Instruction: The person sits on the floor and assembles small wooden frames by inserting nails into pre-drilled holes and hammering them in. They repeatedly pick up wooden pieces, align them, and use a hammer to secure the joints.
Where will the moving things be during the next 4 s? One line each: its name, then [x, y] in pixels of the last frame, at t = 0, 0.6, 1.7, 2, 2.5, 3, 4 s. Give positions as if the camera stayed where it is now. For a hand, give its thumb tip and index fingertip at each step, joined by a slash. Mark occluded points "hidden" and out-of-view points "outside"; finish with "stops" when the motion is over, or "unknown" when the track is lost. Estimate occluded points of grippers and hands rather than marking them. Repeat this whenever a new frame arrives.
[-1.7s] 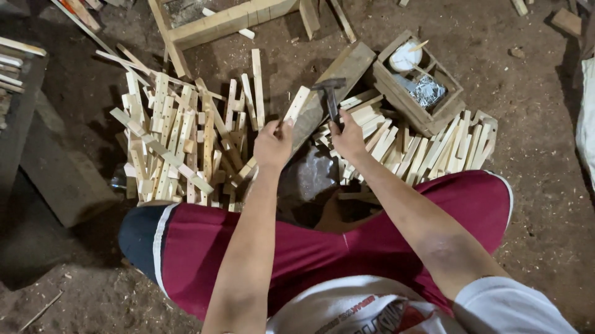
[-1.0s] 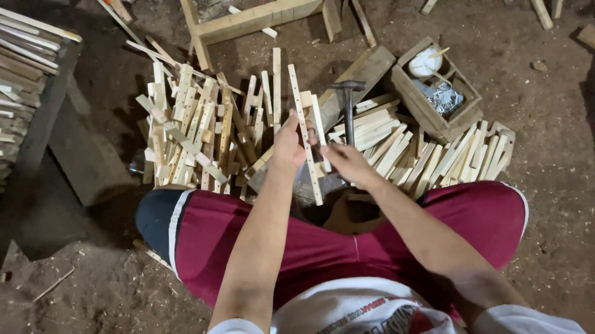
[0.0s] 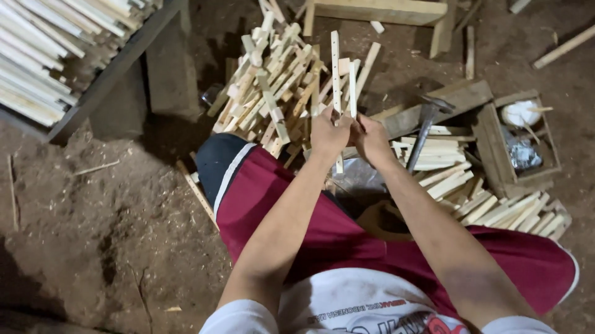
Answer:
small assembled wooden frame: [342, 100] [263, 119] [217, 176] [217, 174] [213, 159] stops
greenish drilled strip with blocks: [266, 90] [266, 90] [266, 90] [266, 90] [267, 87] [274, 66] [306, 51]
left hand: [350, 113]/[338, 108] [288, 131]/[277, 129] [246, 183]/[234, 191] [244, 179]/[231, 188] [227, 120]/[220, 132] [246, 111]/[236, 119] [279, 110]/[265, 103]
right hand: [349, 123]/[345, 132] [292, 138]/[293, 146] [260, 198]/[262, 201] [262, 179]/[269, 187] [265, 99]/[311, 101] [282, 85]/[314, 101] [315, 96]/[321, 99]

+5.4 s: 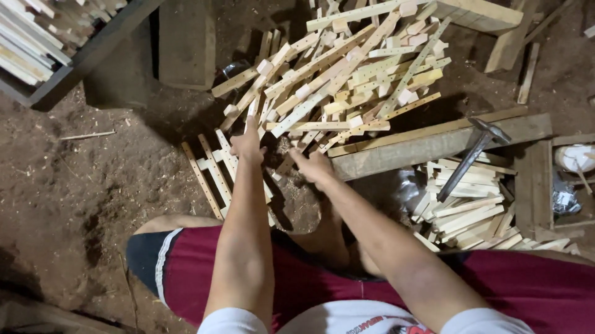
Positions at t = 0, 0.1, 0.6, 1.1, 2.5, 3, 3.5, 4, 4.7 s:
pale drilled strip with blocks: hidden hidden [262, 90] [262, 90] [278, 64] [275, 64] [278, 72] [402, 49] [424, 39]
left hand: [253, 115]/[237, 138] [259, 114]/[245, 134] [288, 68]/[288, 72] [275, 123]/[259, 123] [277, 100]/[268, 104] [273, 105]/[274, 103] [271, 93]/[275, 95] [291, 97]/[283, 99] [266, 114]/[234, 102]
right hand: [292, 149]/[305, 162] [287, 151]/[303, 150] [323, 107]/[331, 103] [288, 131]/[302, 139] [353, 112]/[384, 103] [377, 101]/[401, 92] [344, 105]/[342, 105] [364, 76]/[369, 86] [415, 84]/[417, 78]

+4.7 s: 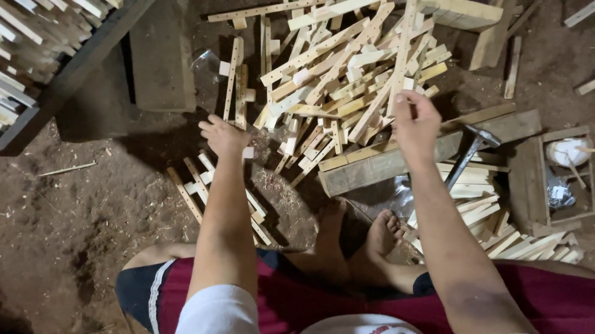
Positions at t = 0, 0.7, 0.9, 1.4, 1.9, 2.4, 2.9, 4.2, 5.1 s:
small assembled wooden frame: [249, 199] [249, 199] [249, 199] [249, 199] [249, 199] [249, 199] [222, 197] [235, 143] [300, 138]
row of assembled wooden frames: [189, 190] [189, 190] [189, 190] [189, 190] [189, 190] [189, 190] [199, 193] [207, 152] [255, 135]
bunch of drilled strips with blocks: [235, 93] [240, 103] [236, 102] [328, 36] [400, 49] stops
left hand: [252, 132]/[217, 123] [258, 144]/[239, 136] [252, 145]/[231, 133] [327, 91]/[306, 74] [260, 95]/[252, 105] [247, 122]/[253, 132] [230, 192]/[209, 197] [248, 162]/[231, 164] [379, 133]/[367, 135]
right hand: [399, 98]/[400, 92] [359, 126]/[357, 123] [357, 131]/[354, 126] [351, 128]/[352, 118] [348, 130]/[345, 131] [287, 148]/[287, 145] [260, 201]/[259, 202] [252, 161]/[264, 144] [389, 147]/[389, 137]

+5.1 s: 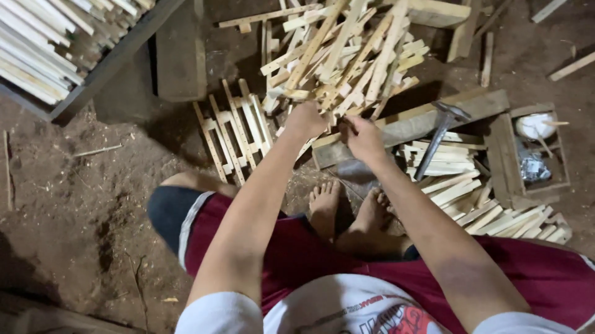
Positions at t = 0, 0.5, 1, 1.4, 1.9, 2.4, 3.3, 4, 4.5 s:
drilled wooden strip with blocks: hidden hidden hidden [398, 86] [371, 129] stops
thin glue applicator stick: [545, 146] hidden hidden hidden hidden hidden hidden [524, 119] [522, 116]
left hand: [327, 118]/[321, 122] [382, 111]/[376, 127] [349, 105]/[340, 108] [354, 135]/[347, 134] [342, 157]/[339, 142] [339, 155]/[333, 139] [409, 152]/[404, 142] [416, 145]/[410, 138] [417, 141]/[411, 134]
right hand: [339, 129]/[339, 122] [371, 136]/[374, 118] [388, 148]/[386, 145] [381, 108]/[387, 120] [362, 140]/[360, 153] [447, 171]/[446, 176] [449, 166]/[448, 172] [513, 123]/[513, 129] [520, 123]/[509, 124]

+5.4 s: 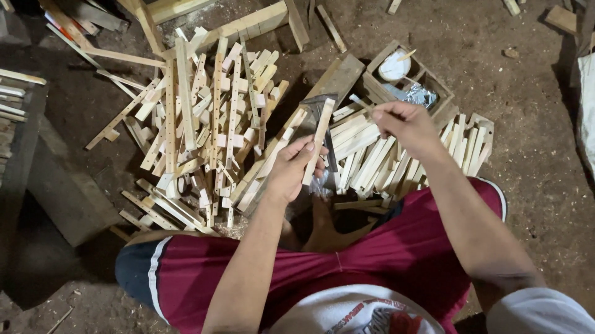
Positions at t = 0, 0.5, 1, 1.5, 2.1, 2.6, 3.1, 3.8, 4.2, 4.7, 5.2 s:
short plain wooden stick: [318, 142] [322, 146] [323, 145] [312, 140] [307, 124] [305, 123] [302, 125] [272, 135] [277, 144] [277, 145] [283, 138]
thin glue applicator stick: [364, 105] [352, 112] [355, 105] [403, 68] [371, 111] [324, 159] [322, 167] [354, 100] [405, 78] stops
left hand: [312, 145]/[316, 136] [315, 151]/[318, 141] [316, 149]/[322, 140] [309, 146]/[309, 135] [303, 132]/[305, 123] [301, 131]/[305, 119] [300, 133]/[302, 121] [276, 151]/[273, 143] [272, 165]/[266, 155] [276, 161]/[269, 151] [292, 139]/[282, 133]
right hand: [377, 114]/[373, 112] [363, 116]/[361, 119] [368, 112]/[364, 123] [407, 80]/[405, 78] [388, 116]/[381, 122] [334, 177]/[332, 171] [330, 178]/[328, 168] [353, 94]/[351, 104] [279, 152]/[284, 158] [278, 152]/[281, 161] [366, 124]/[365, 121]

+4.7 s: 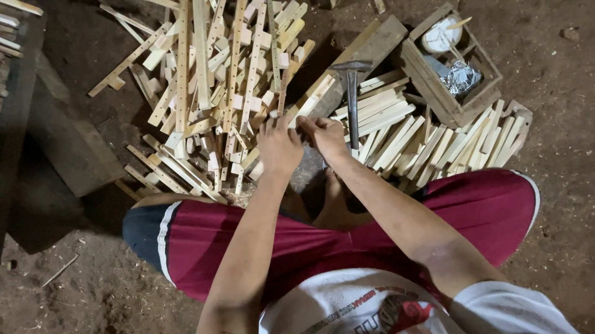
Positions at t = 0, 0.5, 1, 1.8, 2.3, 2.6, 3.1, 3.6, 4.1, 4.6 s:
drilled wooden strip with blocks: [286, 126] [287, 129] [280, 134] [280, 133] [282, 132] [282, 130] [280, 132] stops
short plain wooden stick: [299, 114] [306, 107] [310, 102] [309, 103] [311, 102] [311, 100] [309, 103] [308, 104] [312, 99] [312, 99]
left hand: [296, 131]/[290, 120] [315, 110]/[306, 101] [317, 107]/[307, 101] [316, 108]/[306, 100] [315, 109]/[307, 99] [316, 107]/[307, 99] [315, 107]/[307, 100] [316, 105]/[307, 95] [316, 105]/[314, 102] [306, 103]/[310, 99]
right hand: [300, 122]/[302, 132] [399, 101]/[398, 97] [454, 82]/[453, 78] [484, 81]/[490, 70] [452, 86]/[453, 78] [458, 89]/[451, 82] [475, 82]/[476, 75] [424, 83]/[429, 76] [319, 106]/[317, 104] [349, 106]/[355, 102]

